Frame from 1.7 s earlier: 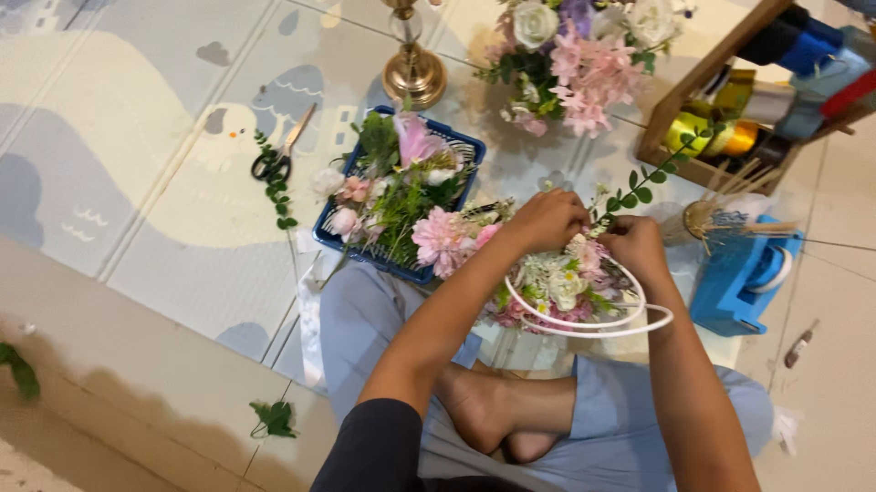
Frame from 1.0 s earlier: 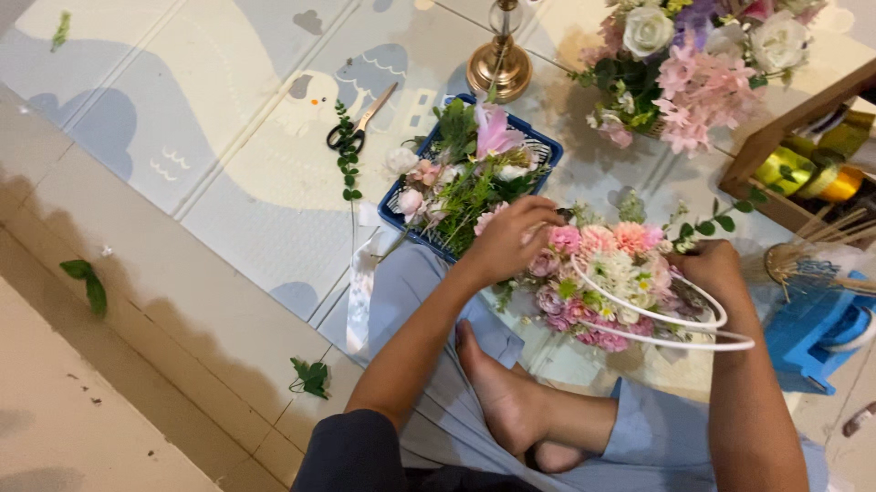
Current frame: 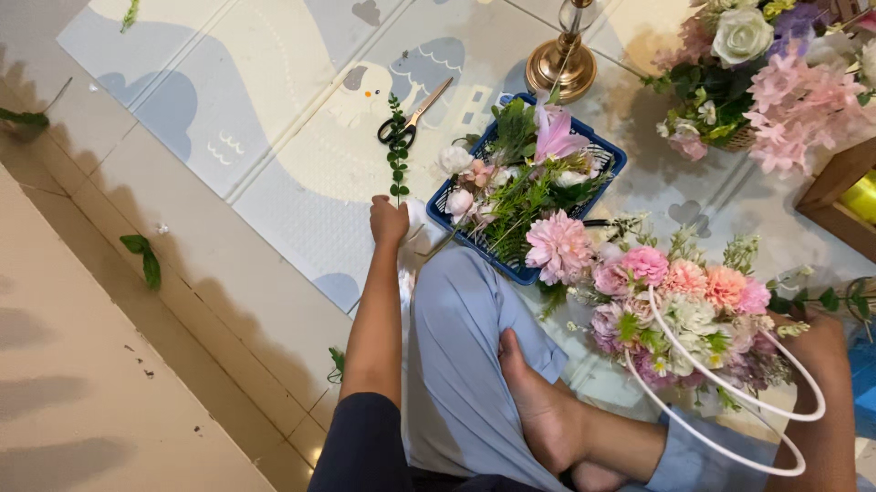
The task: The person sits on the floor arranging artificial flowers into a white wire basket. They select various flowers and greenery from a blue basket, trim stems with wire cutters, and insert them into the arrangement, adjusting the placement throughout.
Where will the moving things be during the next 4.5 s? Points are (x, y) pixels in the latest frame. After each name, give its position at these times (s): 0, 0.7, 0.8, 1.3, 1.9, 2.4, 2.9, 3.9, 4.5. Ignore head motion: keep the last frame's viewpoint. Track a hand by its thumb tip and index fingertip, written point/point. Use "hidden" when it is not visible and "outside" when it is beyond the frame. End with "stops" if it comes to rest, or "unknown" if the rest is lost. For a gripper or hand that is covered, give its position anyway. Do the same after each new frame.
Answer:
white flower basket with hoop handles: (677, 317) (680, 310) (679, 305) (692, 321) (695, 325) (713, 308) (748, 316) (702, 310) (753, 356)
green eucalyptus sprig: (397, 150) (397, 62) (512, 58) (648, 172) (605, 232) (622, 218) (594, 201) outside outside
left hand: (403, 205)/(386, 201) (429, 179)/(436, 179) (495, 185)/(508, 182) (611, 249)/(614, 253) (598, 277)/(605, 277) (627, 270)/(629, 267) (635, 295)/(629, 290) (650, 252)/(638, 253) (691, 335)/(688, 312)
right hand: (751, 315)/(761, 318) (761, 306)/(765, 310) (755, 301)/(761, 289) (773, 303)/(804, 296) (797, 304)/(798, 284) outside/(867, 269) (669, 387)/(680, 370) (823, 284)/(816, 270) (873, 422)/(868, 408)

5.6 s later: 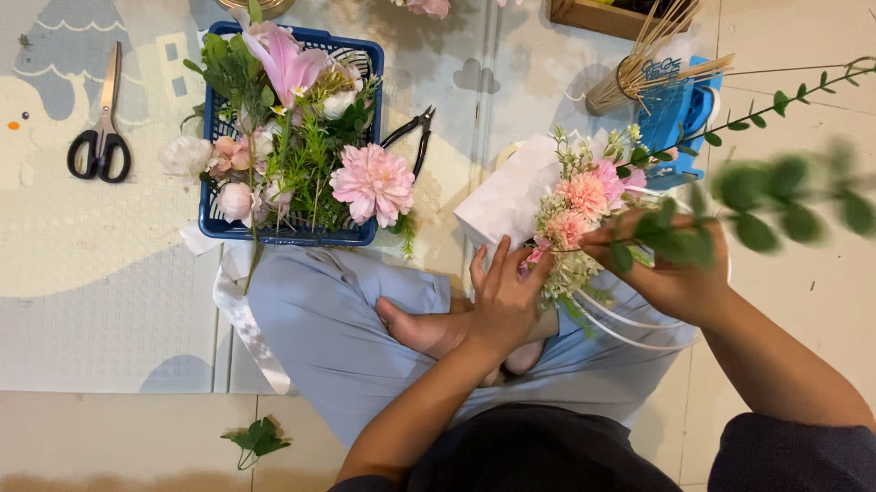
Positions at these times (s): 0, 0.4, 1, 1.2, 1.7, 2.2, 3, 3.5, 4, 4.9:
green eucalyptus sprig: (753, 205) (590, 306) (574, 323) (561, 312) (538, 304) (528, 310) (797, 235) (742, 361) (669, 412) (466, 404)
left hand: (538, 274)/(550, 256) (539, 274)/(544, 264) (540, 276)/(538, 275) (538, 277)/(537, 276) (539, 274)/(527, 268) (530, 270)/(515, 255) (536, 262)/(500, 259) (510, 253)/(502, 245) (505, 258)/(514, 246) (508, 256)/(528, 245)
right hand: (585, 252)/(587, 238) (555, 266)/(553, 258) (549, 263)/(540, 254) (546, 262)/(539, 252) (540, 260)/(535, 250) (544, 260)/(534, 252) (658, 240)/(674, 235) (587, 303)/(608, 311) (552, 301)/(560, 302) (505, 301)/(510, 303)

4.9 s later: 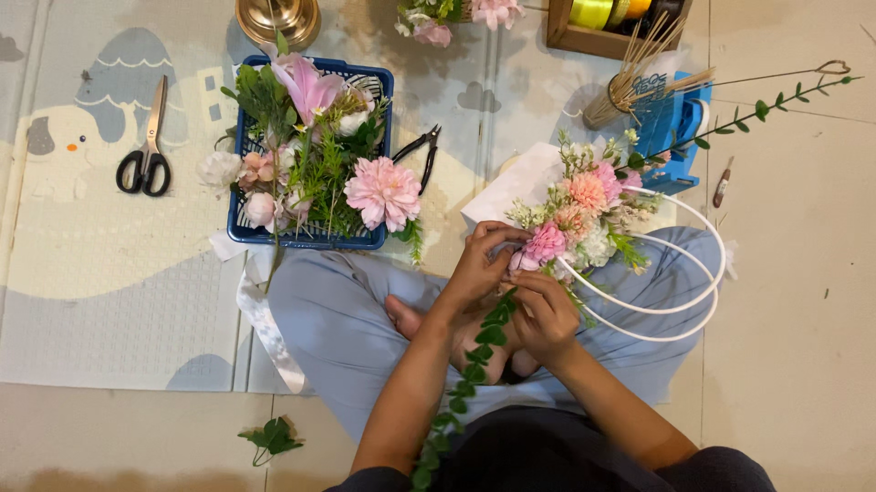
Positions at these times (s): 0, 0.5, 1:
green eucalyptus sprig: (468, 380) (544, 356) (519, 340)
right hand: (504, 285)/(508, 286) (528, 276)/(533, 272) (529, 263)/(533, 264)

